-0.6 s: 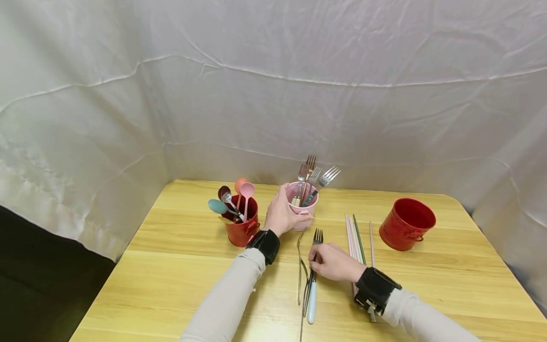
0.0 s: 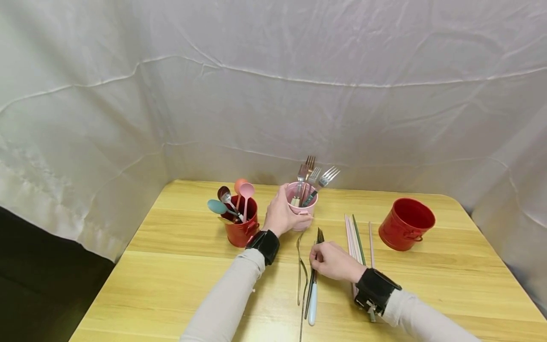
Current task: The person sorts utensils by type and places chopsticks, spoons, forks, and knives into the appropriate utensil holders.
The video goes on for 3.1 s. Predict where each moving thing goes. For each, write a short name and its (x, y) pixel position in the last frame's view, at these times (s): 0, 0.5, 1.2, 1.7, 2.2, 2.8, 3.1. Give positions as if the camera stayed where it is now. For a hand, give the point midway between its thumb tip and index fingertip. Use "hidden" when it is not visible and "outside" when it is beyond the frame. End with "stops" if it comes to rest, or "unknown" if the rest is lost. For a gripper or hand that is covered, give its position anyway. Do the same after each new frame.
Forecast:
black fork: (314, 271) (318, 267) (320, 259) (324, 250) (328, 234) (330, 194) (332, 174)
right hand: (315, 262) (314, 260) (320, 247) (322, 239) (326, 223) (329, 186) (332, 167)

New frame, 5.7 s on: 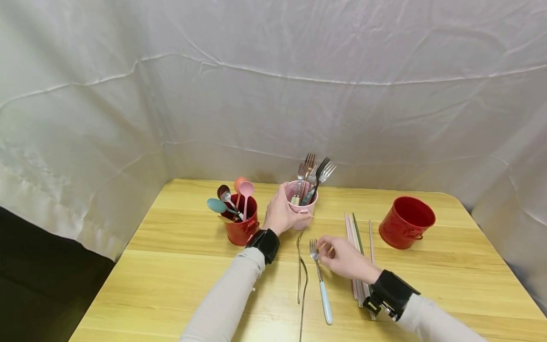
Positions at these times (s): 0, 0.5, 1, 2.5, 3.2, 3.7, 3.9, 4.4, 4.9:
fork with light blue handle: (321, 281) (321, 281) (321, 282) (326, 287) (325, 269) (328, 254) (330, 244) (335, 217) (331, 181)
right hand: (319, 255) (315, 275) (314, 282) (323, 280) (323, 265) (326, 250) (328, 242) (333, 217) (329, 183)

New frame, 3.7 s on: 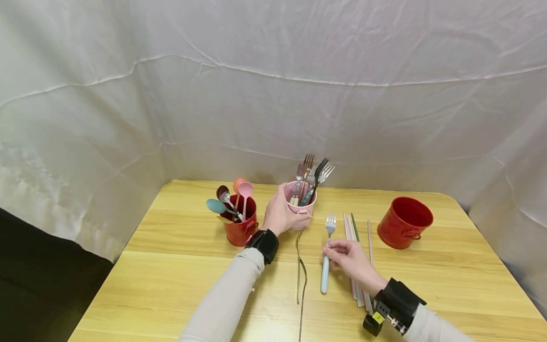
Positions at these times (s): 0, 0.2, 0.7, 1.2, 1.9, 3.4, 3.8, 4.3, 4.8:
fork with light blue handle: (327, 254) (329, 244) (334, 217) (330, 182) (318, 177) (313, 193) stops
right hand: (325, 250) (327, 242) (331, 217) (327, 184) (320, 170) (317, 222) (319, 241) (317, 260) (308, 297)

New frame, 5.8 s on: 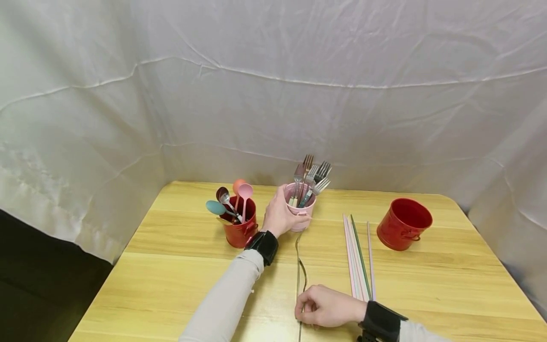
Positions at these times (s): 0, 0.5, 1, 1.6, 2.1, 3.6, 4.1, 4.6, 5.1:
dark metal fork: (303, 302) (307, 300) (310, 296) (317, 277) (321, 267) (329, 184) (320, 172) (313, 178) (290, 203)
right hand: (301, 321) (304, 316) (306, 304) (313, 280) (321, 260) (328, 187) (318, 173) (313, 181) (320, 200)

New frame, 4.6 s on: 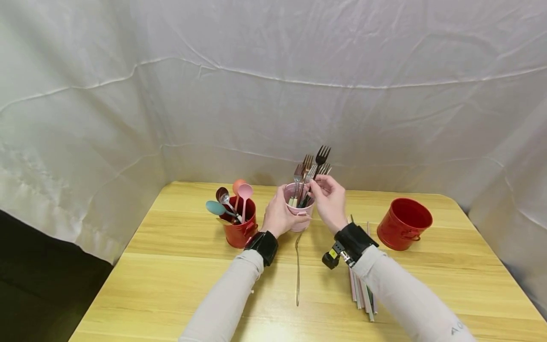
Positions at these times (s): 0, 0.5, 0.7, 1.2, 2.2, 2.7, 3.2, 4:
dark metal fork: (313, 179) (290, 203) stops
right hand: (313, 181) (320, 200) (320, 207) (312, 229) (300, 263) (294, 273) (297, 272) (300, 272)

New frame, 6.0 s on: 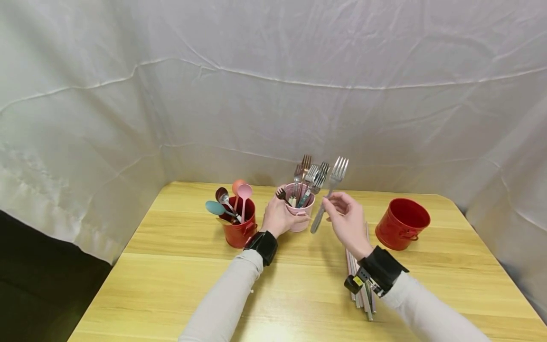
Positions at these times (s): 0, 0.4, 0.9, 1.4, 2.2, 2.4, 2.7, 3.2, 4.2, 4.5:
silver fork: (328, 195) (325, 173) (312, 177) (301, 187) stops
left hand: (303, 202) (303, 202) (302, 202) (302, 202) (295, 206) (293, 213) (307, 230) (340, 248) (350, 257) (348, 264)
right hand: (326, 200) (322, 179) (312, 180) (322, 196) (357, 210) (376, 208) (414, 204) (431, 208) (410, 214) (407, 215)

